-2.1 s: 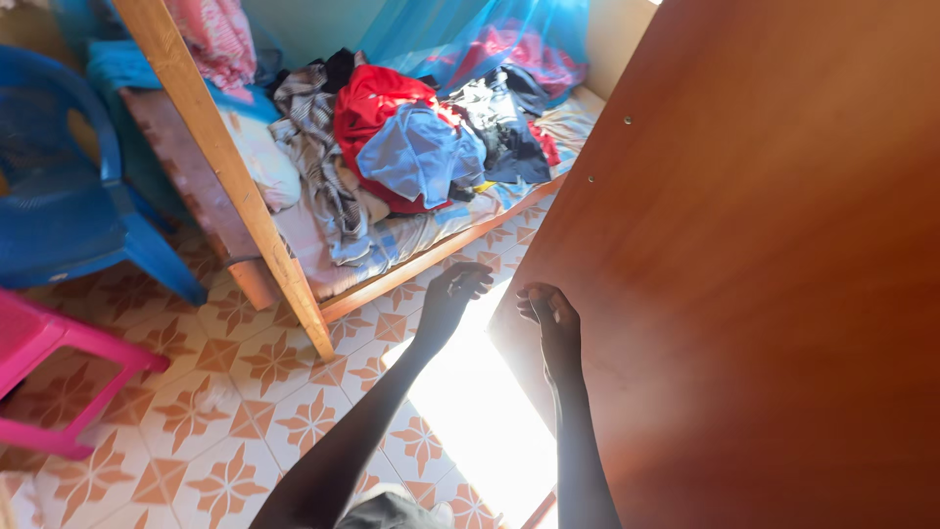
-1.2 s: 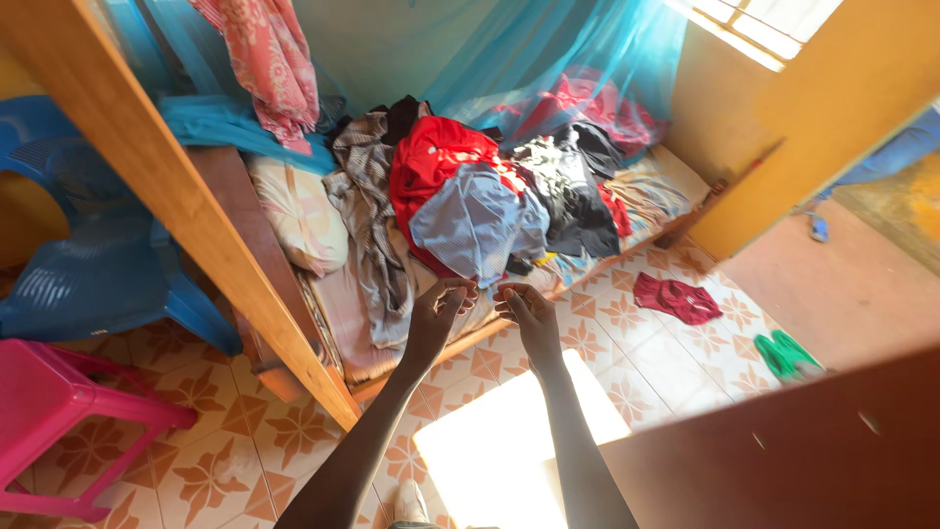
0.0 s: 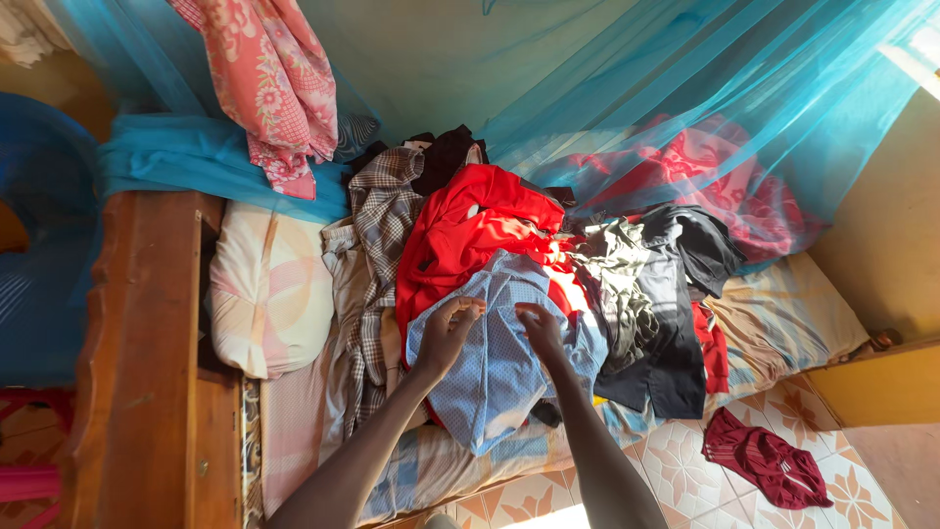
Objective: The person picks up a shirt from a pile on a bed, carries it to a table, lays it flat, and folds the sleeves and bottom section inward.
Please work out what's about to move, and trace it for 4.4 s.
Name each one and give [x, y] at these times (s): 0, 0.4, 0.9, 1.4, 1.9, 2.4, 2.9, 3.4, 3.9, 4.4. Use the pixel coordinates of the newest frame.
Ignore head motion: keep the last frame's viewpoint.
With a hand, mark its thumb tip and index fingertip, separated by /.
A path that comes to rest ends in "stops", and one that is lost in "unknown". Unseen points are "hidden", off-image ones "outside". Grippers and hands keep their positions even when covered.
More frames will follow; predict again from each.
light blue dotted short-sleeved shirt: [499, 350] [501, 346] [507, 346] [512, 390] [457, 472] [593, 445] outside outside outside outside
left hand: [474, 308]/[484, 305] [481, 298]/[489, 297] [505, 362]/[501, 327] [565, 430]/[522, 341] [546, 401]/[543, 395] [664, 434]/[661, 434] outside outside outside outside
right hand: [519, 311]/[516, 305] [477, 343]/[496, 325] [511, 358]/[519, 338] [558, 415]/[559, 365] [507, 500]/[569, 432] [593, 458]/[617, 444] outside outside outside outside

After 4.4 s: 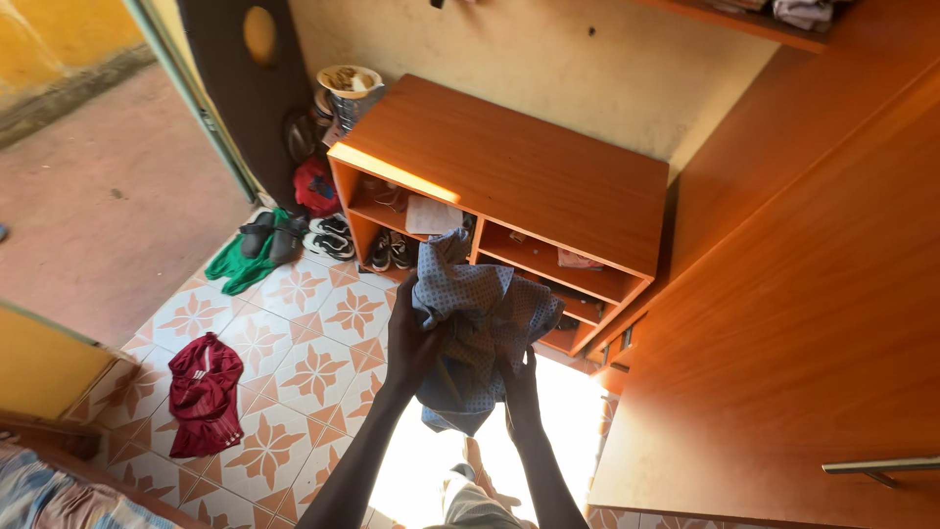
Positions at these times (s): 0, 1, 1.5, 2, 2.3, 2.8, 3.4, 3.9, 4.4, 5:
light blue dotted short-sleeved shirt: [473, 331] [584, 226] [611, 173] [566, 185] [563, 193] [570, 152] [545, 169] [593, 116] [558, 156] [559, 162]
left hand: [447, 318]/[426, 269] [569, 201]/[559, 171] [580, 159]/[574, 149] [556, 212]/[562, 185] [536, 230]/[553, 205] [583, 181]/[580, 159] [554, 161]/[557, 163] [569, 101]/[572, 110] [516, 159]/[502, 154] [510, 155]/[502, 153]
right hand: [500, 349]/[526, 333] [612, 259]/[616, 257] [665, 170]/[682, 169] [590, 225]/[618, 238] [586, 233]/[589, 244] [578, 165]/[591, 158] [597, 205]/[592, 213] [669, 90]/[674, 87] [563, 181]/[590, 186] [633, 185]/[628, 186]

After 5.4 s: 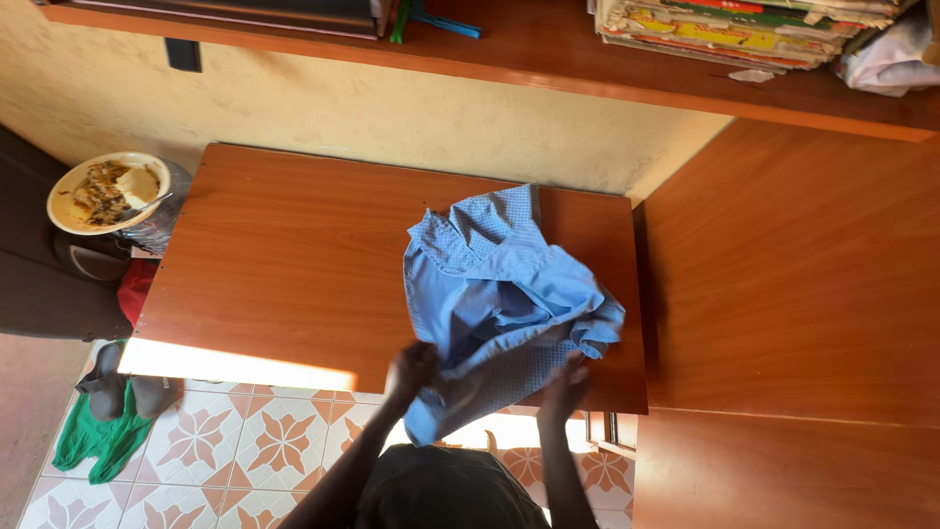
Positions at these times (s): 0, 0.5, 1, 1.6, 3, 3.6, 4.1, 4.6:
light blue dotted short-sleeved shirt: [496, 306] [503, 323] [474, 331] [497, 341] [508, 287] [506, 293] [519, 289] [473, 265]
left hand: [435, 346]/[436, 346] [489, 306]/[491, 283] [447, 361]/[433, 352] [475, 350]/[440, 315] [438, 262]/[417, 235] [422, 275]/[396, 270] [434, 212]/[436, 221] [316, 164]/[329, 164]
right hand: [575, 351]/[563, 368] [479, 392]/[517, 379] [525, 392]/[532, 380] [565, 385]/[596, 374] [564, 358]/[594, 341] [521, 385]/[547, 368] [530, 362]/[550, 357] [500, 345]/[503, 336]

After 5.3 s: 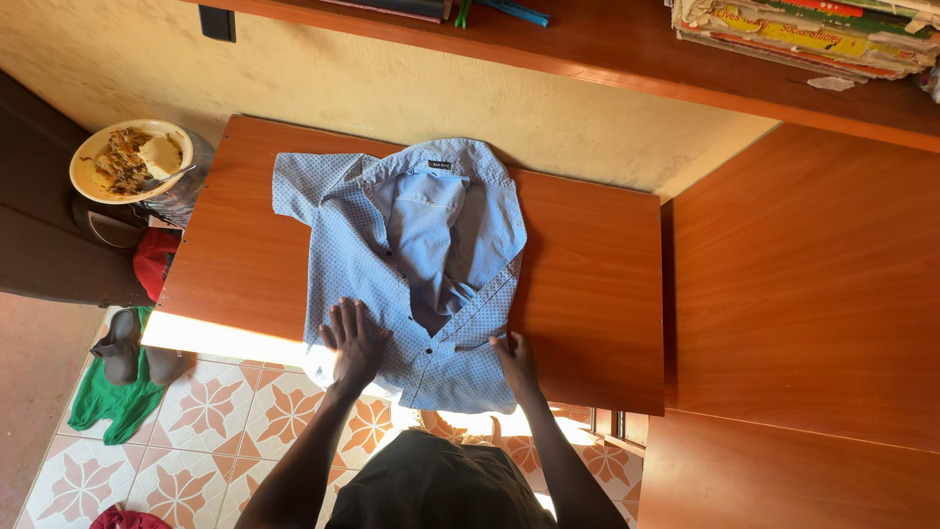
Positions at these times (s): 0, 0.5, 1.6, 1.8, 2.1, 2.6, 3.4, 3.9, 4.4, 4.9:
light blue dotted short-sleeved shirt: [419, 276] [468, 293] [451, 281] [454, 288] [467, 290] [437, 282] [407, 294] [468, 298] [477, 291] [470, 286]
left hand: [389, 331]/[356, 302] [430, 349]/[407, 305] [438, 363]/[419, 308] [436, 363]/[418, 310] [434, 362]/[415, 310] [424, 365]/[408, 311] [403, 358]/[394, 343] [406, 355]/[401, 322] [417, 345]/[398, 333] [557, 250]/[533, 231]
right hand: [496, 338]/[510, 334] [533, 400]/[550, 399] [455, 316]/[447, 300] [504, 303]/[499, 295] [566, 274]/[603, 285] [482, 240]/[496, 218] [457, 255]/[459, 263] [624, 324]/[629, 334] [595, 337]/[598, 357] [581, 318]/[585, 325]

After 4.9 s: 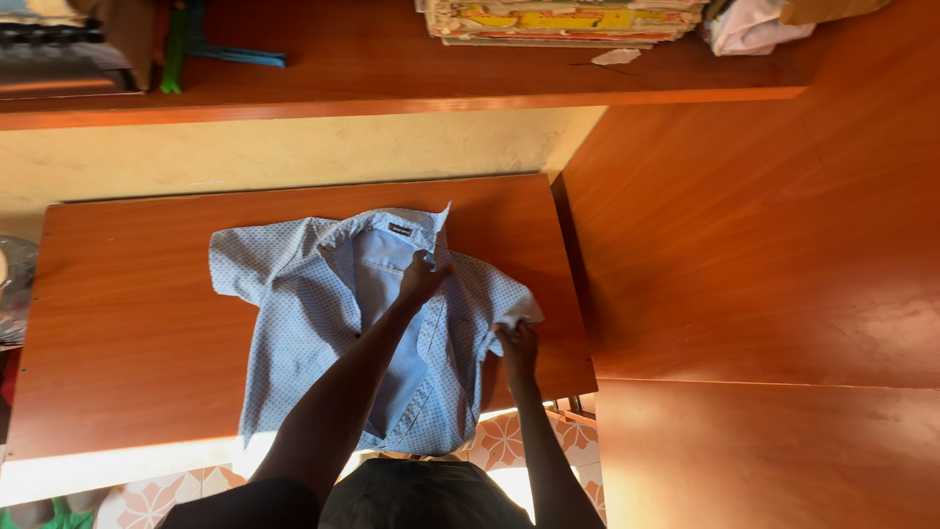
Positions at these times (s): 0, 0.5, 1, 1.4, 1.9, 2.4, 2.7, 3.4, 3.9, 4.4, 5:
left hand: [453, 266]/[426, 253] [372, 320]/[355, 315] [380, 246]/[368, 250] [351, 184]/[354, 197] [421, 348]/[412, 349] [424, 358]/[412, 363] [410, 370]/[394, 376] [338, 411]/[309, 380] [325, 446]/[316, 413] [221, 340]/[197, 351] [211, 307]/[224, 314]
right hand: [493, 327]/[502, 331] [531, 369]/[535, 361] [532, 308]/[528, 315] [531, 280]/[531, 275] [493, 352]/[485, 357] [492, 299]/[493, 305] [515, 296]/[514, 300] [500, 329]/[507, 335] [318, 347]/[311, 316] [345, 297]/[358, 263] [331, 241]/[340, 245]

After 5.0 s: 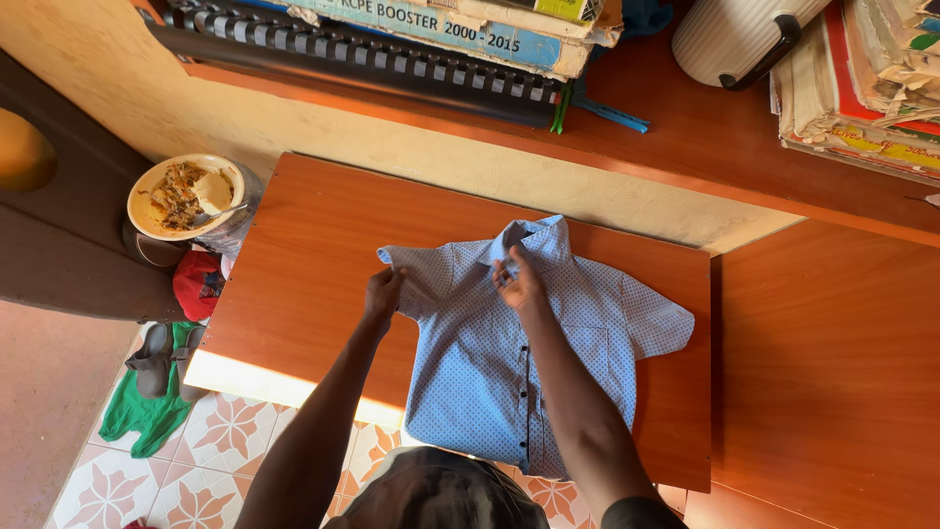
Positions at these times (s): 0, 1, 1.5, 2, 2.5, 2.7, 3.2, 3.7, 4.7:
light blue dotted short-sleeved shirt: [526, 345] [508, 338] [513, 348] [519, 353] [520, 362] [523, 367] [519, 358] [520, 357] [514, 349]
left hand: [405, 271]/[408, 280] [402, 368]/[398, 380] [397, 406]/[386, 398] [525, 482]/[537, 449] [520, 481]/[535, 448] [519, 482]/[534, 449] [514, 483]/[531, 448] [518, 471]/[517, 428] [488, 435]/[475, 393]
right hand: [515, 248]/[514, 252] [499, 417]/[507, 418] [580, 473]/[585, 468] [592, 486]/[613, 466] [591, 527]/[602, 524] [612, 518]/[613, 510] [617, 466]/[622, 472] [622, 460]/[626, 467] [502, 448]/[548, 421]

